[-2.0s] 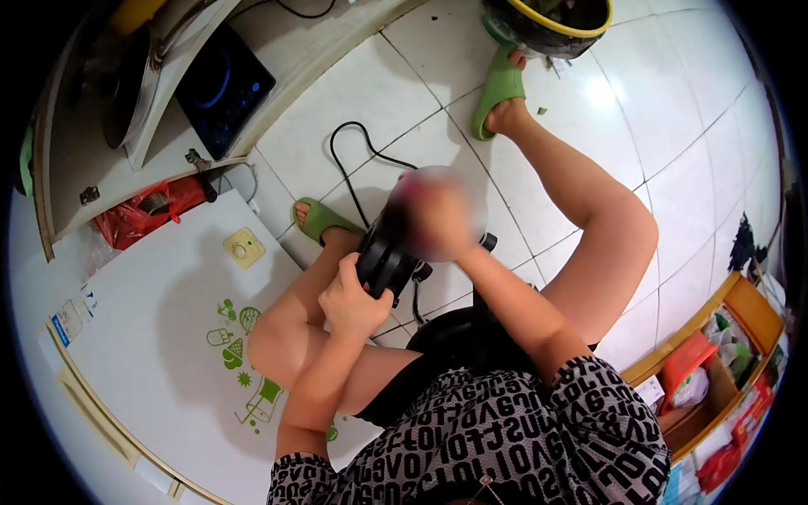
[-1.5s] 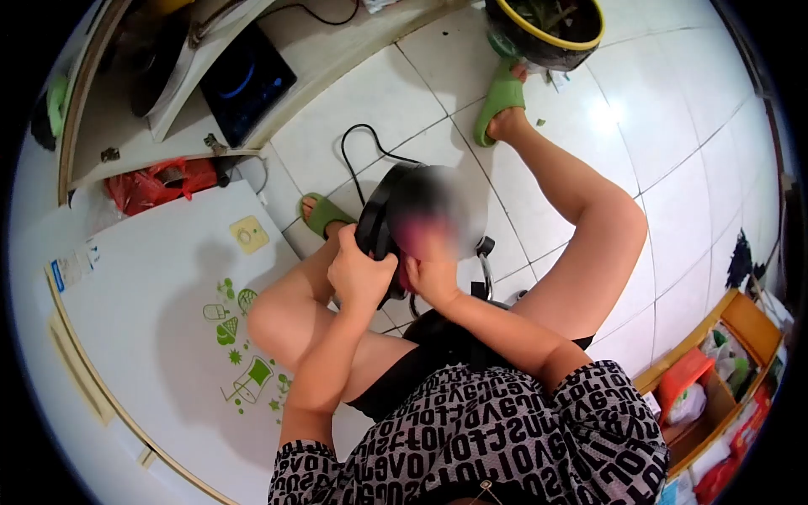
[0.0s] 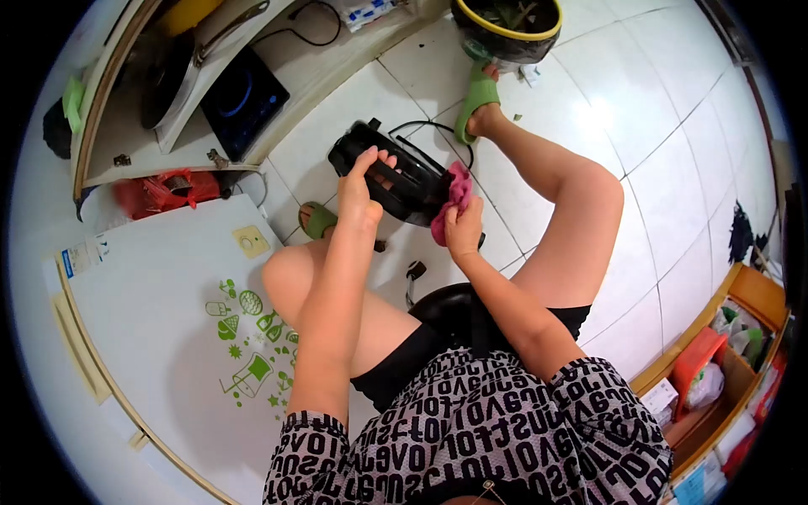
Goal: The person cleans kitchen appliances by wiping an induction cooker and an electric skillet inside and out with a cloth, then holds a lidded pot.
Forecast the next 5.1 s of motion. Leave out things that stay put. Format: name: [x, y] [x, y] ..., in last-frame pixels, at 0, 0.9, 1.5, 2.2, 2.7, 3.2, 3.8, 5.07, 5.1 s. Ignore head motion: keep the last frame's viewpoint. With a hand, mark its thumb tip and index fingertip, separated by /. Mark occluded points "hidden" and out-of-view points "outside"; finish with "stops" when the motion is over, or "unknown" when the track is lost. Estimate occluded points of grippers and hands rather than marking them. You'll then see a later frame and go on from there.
black electric skillet with hinged lid and cord: [391, 174] [404, 164] [392, 151] [371, 170] [371, 182] [375, 179] [388, 178] [373, 176] [372, 175]
pink cleaning cloth: [454, 197] [471, 175] [458, 176] [431, 178] [327, 143] [333, 138] [361, 127] [364, 201] [363, 201]
left hand: [372, 148]/[373, 147] [360, 164]/[370, 172] [363, 153]/[371, 159] [362, 149]/[368, 154] [312, 154]/[356, 132] [321, 150]/[350, 131] [335, 152]/[357, 146] [347, 149]/[378, 144] [349, 149]/[380, 145]
right hand: [448, 204]/[458, 192] [474, 168]/[475, 165] [450, 172]/[439, 177] [430, 203]/[429, 183] [339, 144]/[331, 129] [345, 142]/[343, 129] [355, 118]/[364, 109] [371, 220]/[366, 208] [372, 221]/[367, 210]

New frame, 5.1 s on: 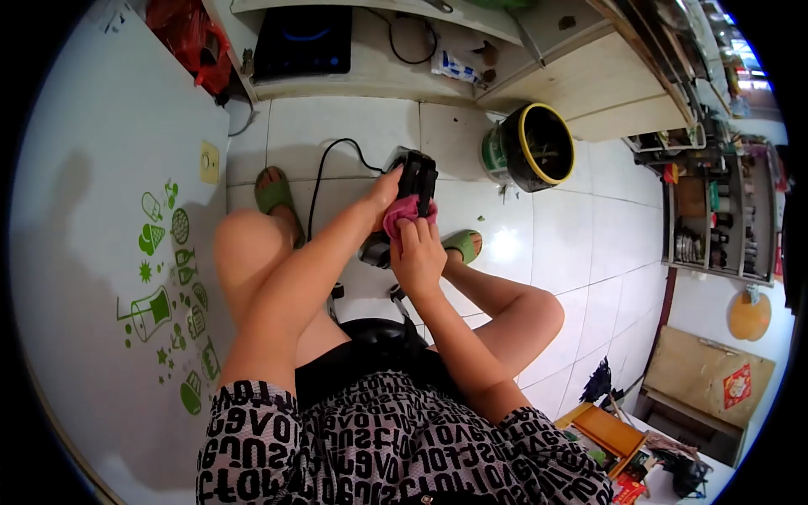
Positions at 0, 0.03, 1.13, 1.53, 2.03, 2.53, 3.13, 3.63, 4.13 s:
black electric skillet with hinged lid and cord: [407, 198] [406, 197] [396, 220] [401, 216] [402, 220] [392, 221] [405, 207] [396, 225] [402, 220]
pink cleaning cloth: [404, 215] [404, 214] [407, 179] [436, 182] [410, 152] [408, 184] [404, 230] [421, 147] [425, 310]
left hand: [403, 163]/[430, 179] [405, 164]/[432, 181] [405, 165]/[427, 183] [407, 168]/[430, 185] [409, 161]/[433, 178] [398, 166]/[429, 184] [390, 153]/[429, 182] [390, 154]/[427, 176] [435, 195]/[435, 192]
right hand: [396, 232]/[404, 221] [397, 234]/[405, 223] [407, 187]/[416, 184] [434, 172]/[443, 168] [415, 133]/[425, 132] [414, 174]/[424, 176] [402, 232]/[412, 234] [415, 165]/[427, 161] [429, 293]/[424, 288]

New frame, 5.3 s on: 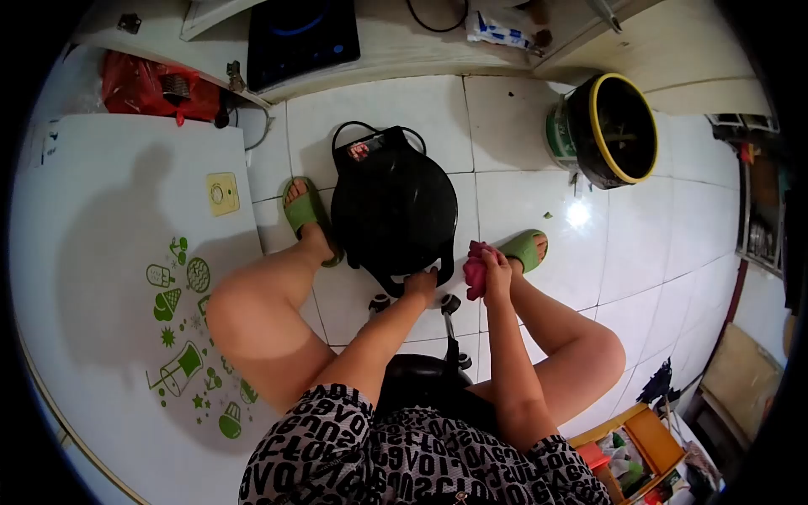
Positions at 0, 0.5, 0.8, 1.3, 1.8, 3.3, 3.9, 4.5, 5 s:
black electric skillet with hinged lid and cord: [394, 210] [393, 202] [393, 202] [393, 202] [393, 202] [424, 136] [416, 125] [427, 84] [385, 77]
pink cleaning cloth: [476, 269] [434, 212] [418, 149] [355, 136] [487, 202] [501, 169] [480, 179] [513, 122] [435, 32]
left hand: [429, 284]/[431, 269] [356, 205]/[374, 161] [363, 209]/[348, 147] [355, 216]/[326, 161] [375, 184]/[350, 139] [322, 66]/[335, 78] [325, 43]/[329, 67] [356, 6]/[358, 6] [329, 45]/[325, 49]
right hand: [485, 250]/[484, 244] [420, 242]/[425, 220] [410, 157]/[420, 142] [321, 158]/[327, 156] [482, 206]/[490, 211] [518, 149]/[506, 151] [492, 158]/[484, 165] [512, 117]/[520, 109] [428, 36]/[434, 26]

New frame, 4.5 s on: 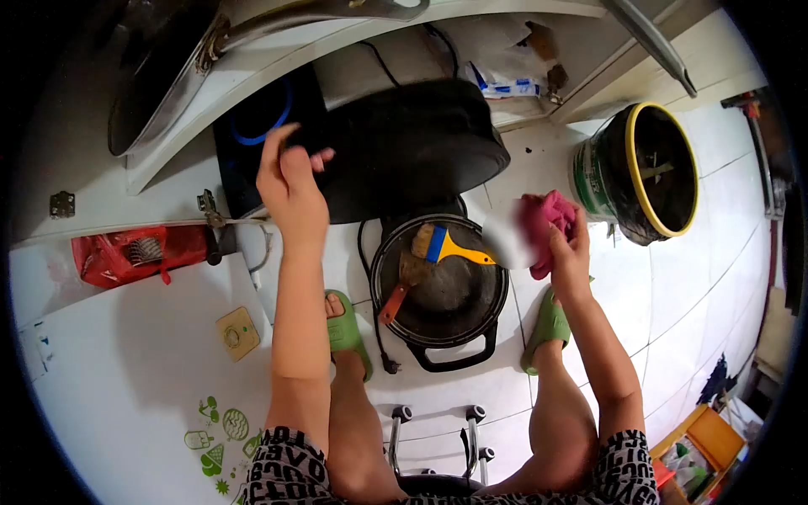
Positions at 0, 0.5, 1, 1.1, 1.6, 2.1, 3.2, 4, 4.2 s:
black electric skillet with hinged lid and cord: [429, 240] [353, 244] [328, 246] [305, 225] [369, 230] [392, 233] [418, 253] [412, 264] [415, 256]
pink cleaning cloth: [547, 227] [423, 142] [399, 178] [367, 205] [335, 264] [460, 217] [460, 230] [486, 244] [409, 277]
left hand: [293, 140]/[303, 125] [277, 215]/[280, 208] [282, 234]/[287, 235] [274, 238]/[282, 237] [271, 255]/[275, 242] [259, 247]/[283, 238] [263, 257]/[293, 238] [270, 249]/[284, 232] [265, 240]/[284, 236]
right hand: [545, 224]/[552, 203] [414, 149]/[418, 134] [376, 188]/[382, 161] [342, 228]/[345, 212] [332, 287]/[328, 261] [460, 210]/[465, 203] [455, 232]/[463, 216] [483, 263]/[486, 248] [402, 302]/[406, 293]

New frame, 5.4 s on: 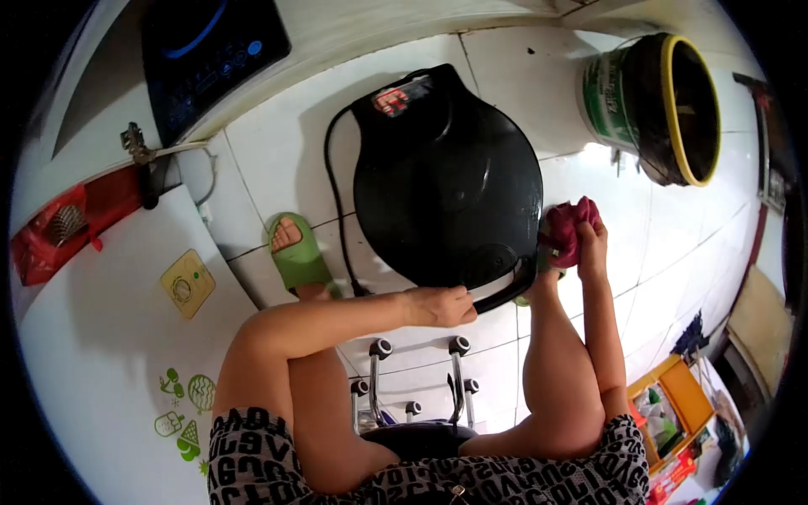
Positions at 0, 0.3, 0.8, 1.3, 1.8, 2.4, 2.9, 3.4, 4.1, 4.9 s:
pink cleaning cloth: [568, 230] [562, 234] [557, 229] [324, 216] [452, 52] [526, 134] [374, 119] [377, 129] [405, 150] [392, 131]
left hand: [459, 309]/[456, 309] [444, 301]/[445, 302] [345, 233]/[325, 220] [266, 181]/[275, 177] [332, 300]/[304, 297] [434, 261]/[437, 225] [436, 272]/[454, 229] stops
right hand: [583, 215]/[576, 202] [572, 220]/[567, 207] [568, 220]/[563, 204] [346, 179]/[323, 177] [474, 1]/[430, 2] [517, 160]/[519, 141] [381, 138]/[363, 117] [396, 155]/[375, 134] [411, 168]/[390, 147] [397, 155]/[380, 134]

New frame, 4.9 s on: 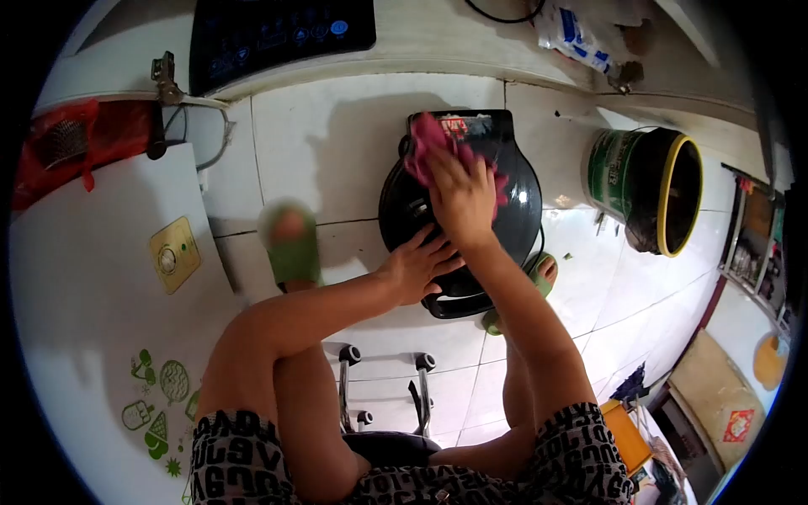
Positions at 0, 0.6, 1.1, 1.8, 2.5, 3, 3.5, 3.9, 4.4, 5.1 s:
black electric skillet with hinged lid and cord: [460, 212] [460, 212] [460, 212] [460, 212] [460, 212] [460, 212] [458, 205] [457, 200] [453, 196] [450, 190]
pink cleaning cloth: [444, 158] [461, 187] [456, 159] [528, 152] [535, 199] [510, 139] [499, 148] [466, 248] [417, 228] [427, 210]
right hand: [441, 181]/[433, 157] [462, 212]/[451, 187] [444, 169]/[437, 149] [516, 152]/[530, 141] [523, 222]/[534, 194] [483, 146]/[497, 118] [476, 152]/[490, 121] [454, 278]/[435, 267] [386, 258]/[375, 240] [399, 246]/[391, 217]

